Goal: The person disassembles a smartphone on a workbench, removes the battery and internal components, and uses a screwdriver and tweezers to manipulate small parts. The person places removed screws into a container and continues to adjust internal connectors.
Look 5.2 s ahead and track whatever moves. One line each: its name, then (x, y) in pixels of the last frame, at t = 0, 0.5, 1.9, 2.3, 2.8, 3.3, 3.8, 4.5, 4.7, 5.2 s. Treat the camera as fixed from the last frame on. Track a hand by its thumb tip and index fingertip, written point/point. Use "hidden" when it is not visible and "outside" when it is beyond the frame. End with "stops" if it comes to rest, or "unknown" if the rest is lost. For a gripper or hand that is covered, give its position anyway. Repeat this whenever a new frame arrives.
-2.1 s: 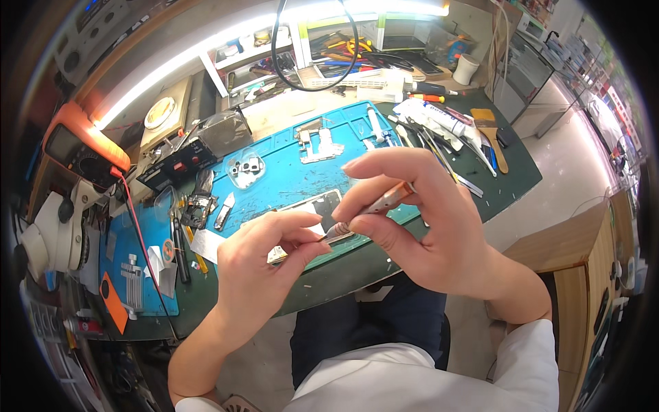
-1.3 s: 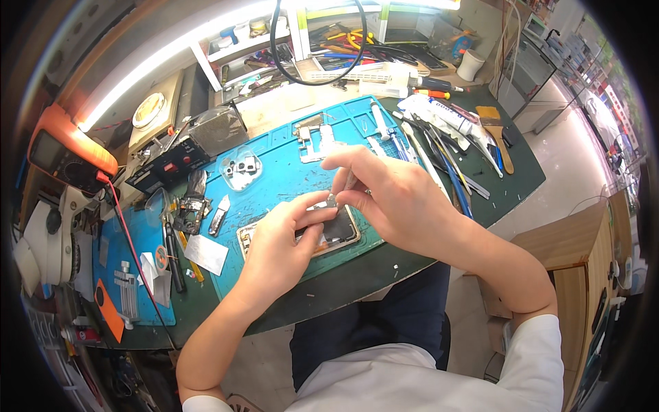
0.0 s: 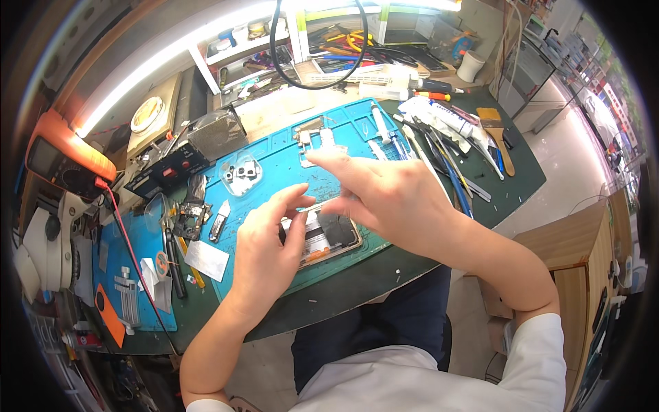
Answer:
copper-colored precision screwdriver: hidden hidden hidden hidden hidden (331, 142) (328, 212) (372, 204) (383, 202) (408, 197)
phone motherboard: (316, 139) (316, 139) (316, 139) (316, 139) (312, 145) (296, 168) (316, 267) (333, 345) (319, 350) (247, 265)
left hand: (302, 217)/(304, 188) (299, 212)/(298, 183) (243, 287)/(227, 265) (253, 285)/(238, 257) (253, 284)/(234, 248) (252, 279)/(218, 244) (321, 301)/(262, 240) (332, 337)/(341, 329) (310, 344)/(301, 320) (266, 285)/(245, 237)
right hand: (335, 210)/(313, 157) (339, 204)/(316, 152) (275, 133)/(267, 94) (340, 151)/(337, 116) (323, 165)/(300, 122) (312, 167)/(279, 137) (324, 239)/(276, 209) (318, 316)/(303, 317) (323, 311)/(303, 303) (379, 211)/(362, 188)

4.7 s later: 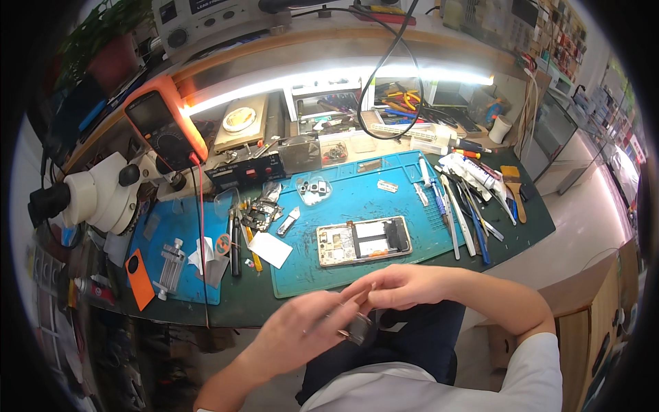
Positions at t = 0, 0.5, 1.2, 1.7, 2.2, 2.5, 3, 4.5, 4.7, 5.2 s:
copper-colored precision screwdriver: (421, 223) (438, 224) (432, 214) (432, 218) (428, 219) (426, 219) (420, 231) (376, 290) (376, 291) (367, 294)
phone motherboard: (358, 327) (306, 257) (321, 249) (329, 244) stops
left hand: (343, 332)/(348, 301) (314, 280)/(307, 237) (322, 278)/(321, 233) (326, 278)/(323, 220) (328, 282)/(322, 218) (329, 281)/(323, 219) (331, 280)/(327, 219) (327, 292)/(330, 241) (330, 291)/(330, 239) (331, 288)/(326, 241)
right hand: (366, 297)/(344, 298) (416, 231)/(405, 215) (415, 227)/(406, 207) (414, 227)/(406, 210) (413, 227)/(405, 213) (413, 227)/(405, 214) (404, 242)/(397, 224) (359, 290)/(352, 257) stops

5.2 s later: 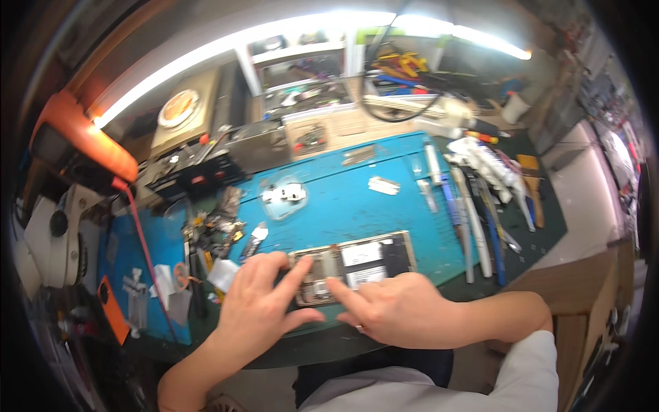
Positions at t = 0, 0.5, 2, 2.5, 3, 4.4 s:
copper-colored precision screwdriver: (360, 329) (412, 206) hidden hidden hidden (383, 220)
blue precision screwdriver: (451, 202) (451, 202) (374, 173) (361, 210) (363, 219) (328, 261)
left hand: (317, 319)/(307, 264) (312, 299)/(302, 257) (295, 226)/(292, 212) (317, 235)/(312, 229) (324, 247)/(321, 244) (330, 281)/(321, 276)
right hand: (350, 322)/(341, 284) (419, 214)/(421, 208) (369, 176)/(384, 144) (355, 212)/(371, 170) (355, 224)/(374, 159) (336, 275)/(327, 213)

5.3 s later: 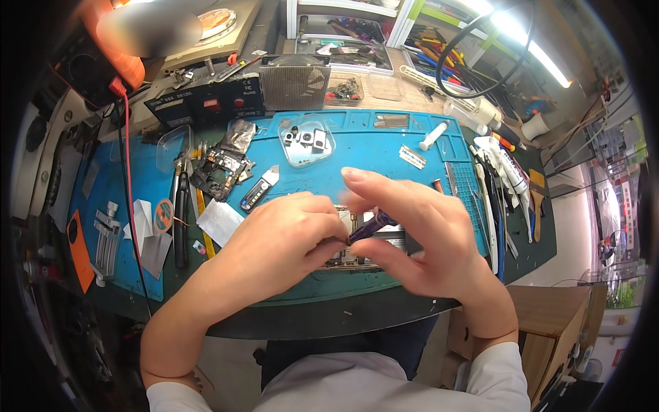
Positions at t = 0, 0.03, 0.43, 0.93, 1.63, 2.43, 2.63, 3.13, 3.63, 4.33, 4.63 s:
blue precision screwdriver: (372, 226) (371, 226) (368, 235) (368, 236) (365, 237) (375, 224) (373, 224) (371, 233) (367, 233) (480, 173) (457, 178)
left hand: (337, 247)/(336, 238) (337, 247)/(337, 238) (322, 223)/(325, 216) (320, 219)/(322, 212) (300, 185)/(295, 182) (337, 251)/(340, 236) (335, 249)/(341, 235) (331, 252)/(343, 238) (340, 250)/(347, 234) (329, 221)/(330, 210) (306, 192)/(319, 171)
right hand: (359, 247)/(351, 183) (357, 250)/(350, 182) (368, 259)/(349, 201) (356, 267)/(345, 194) (355, 254)/(337, 196) (368, 236)/(362, 166) (369, 235)/(361, 163) (377, 238)/(349, 180) (371, 239)/(346, 187) (474, 185)/(479, 157) (479, 173)/(484, 165)

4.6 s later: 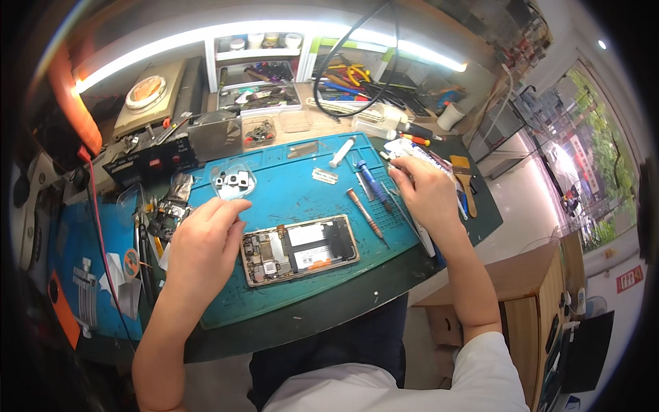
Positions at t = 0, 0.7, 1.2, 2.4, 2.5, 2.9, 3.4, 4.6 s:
metal tweezers: hidden hidden (360, 213) (334, 242) (334, 239) (343, 263) stops
left hand: (240, 224)/(246, 205) (271, 255)/(278, 219) (253, 256)/(253, 231) (286, 304)/(291, 262) (289, 308)/(290, 264) (278, 304)/(286, 264) (275, 301)/(280, 264) (276, 294)/(277, 265)
right hand: (392, 173)/(395, 165) (429, 201)/(429, 184) (331, 218)/(320, 211) (311, 261)/(294, 234) (315, 265)/(298, 230) (319, 276)/(308, 254) (313, 277)/(306, 260) (313, 275)/(307, 260)

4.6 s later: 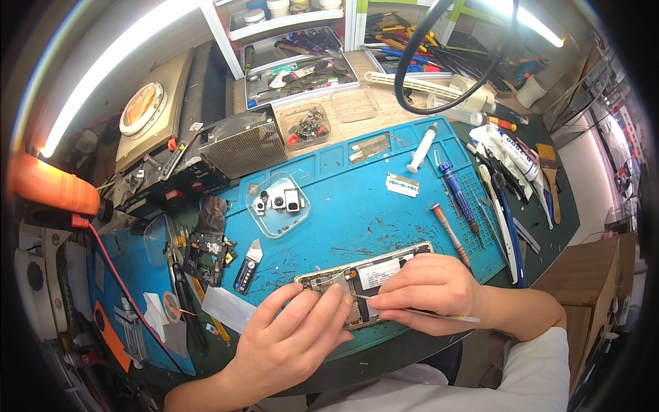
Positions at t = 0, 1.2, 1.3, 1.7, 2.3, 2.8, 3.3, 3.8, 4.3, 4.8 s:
metal tweezers: (419, 310) (418, 310) (418, 310) (417, 300) (416, 301) (416, 302) (415, 301) (426, 282) (409, 249) (408, 257)
left hand: (340, 332)/(342, 303) (325, 328)/(344, 301) (326, 328)/(345, 301) (332, 323)/(343, 296) (329, 317)/(341, 292) (328, 320)/(343, 292) (330, 315)/(343, 291) (307, 305)/(315, 281) (328, 290)/(335, 261) (326, 292)/(334, 270)
right hand: (385, 316)/(378, 303) (383, 316)/(378, 304) (384, 314)/(378, 302) (381, 308)/(372, 293) (380, 310)/(370, 293) (380, 306)/(374, 292) (378, 305)/(372, 290) (389, 290)/(384, 264) (369, 267)/(370, 254) (365, 275)/(365, 265)

